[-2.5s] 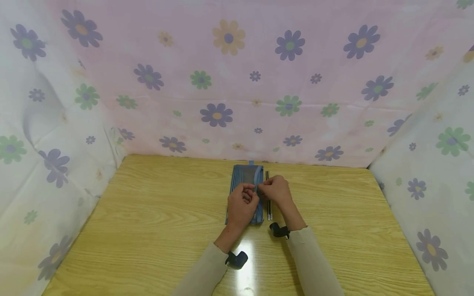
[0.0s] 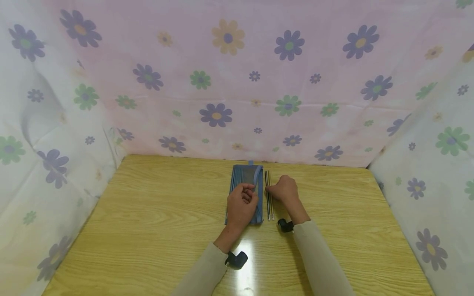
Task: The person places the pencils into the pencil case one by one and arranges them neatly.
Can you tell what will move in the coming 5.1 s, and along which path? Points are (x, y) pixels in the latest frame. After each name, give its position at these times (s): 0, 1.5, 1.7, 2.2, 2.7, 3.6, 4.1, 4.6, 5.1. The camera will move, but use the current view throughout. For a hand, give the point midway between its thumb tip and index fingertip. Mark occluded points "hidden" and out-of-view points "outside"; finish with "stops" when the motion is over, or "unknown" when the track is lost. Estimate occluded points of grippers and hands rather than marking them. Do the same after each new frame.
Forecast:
dark pencil with silver end: (270, 195) (270, 195) (268, 195) (265, 195) (262, 195) (258, 195) hidden hidden hidden
right hand: (267, 189) (266, 193) (265, 194) (261, 192) (258, 191) (255, 190) (255, 188) (261, 188) (263, 190)

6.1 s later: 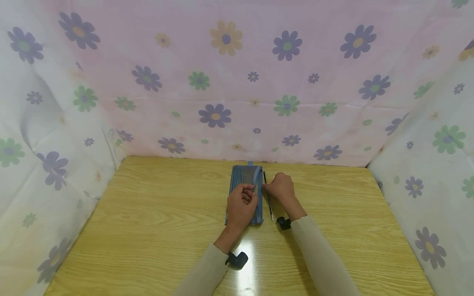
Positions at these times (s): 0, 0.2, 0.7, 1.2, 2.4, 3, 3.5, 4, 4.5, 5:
dark pencil with silver end: (268, 196) (268, 196) (269, 196) (269, 196) (265, 196) (262, 195) (261, 195) (258, 195) hidden hidden

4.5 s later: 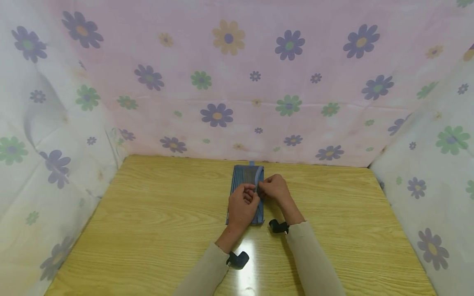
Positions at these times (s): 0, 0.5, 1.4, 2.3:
right hand: (256, 189) (259, 187) (273, 191) (283, 188)

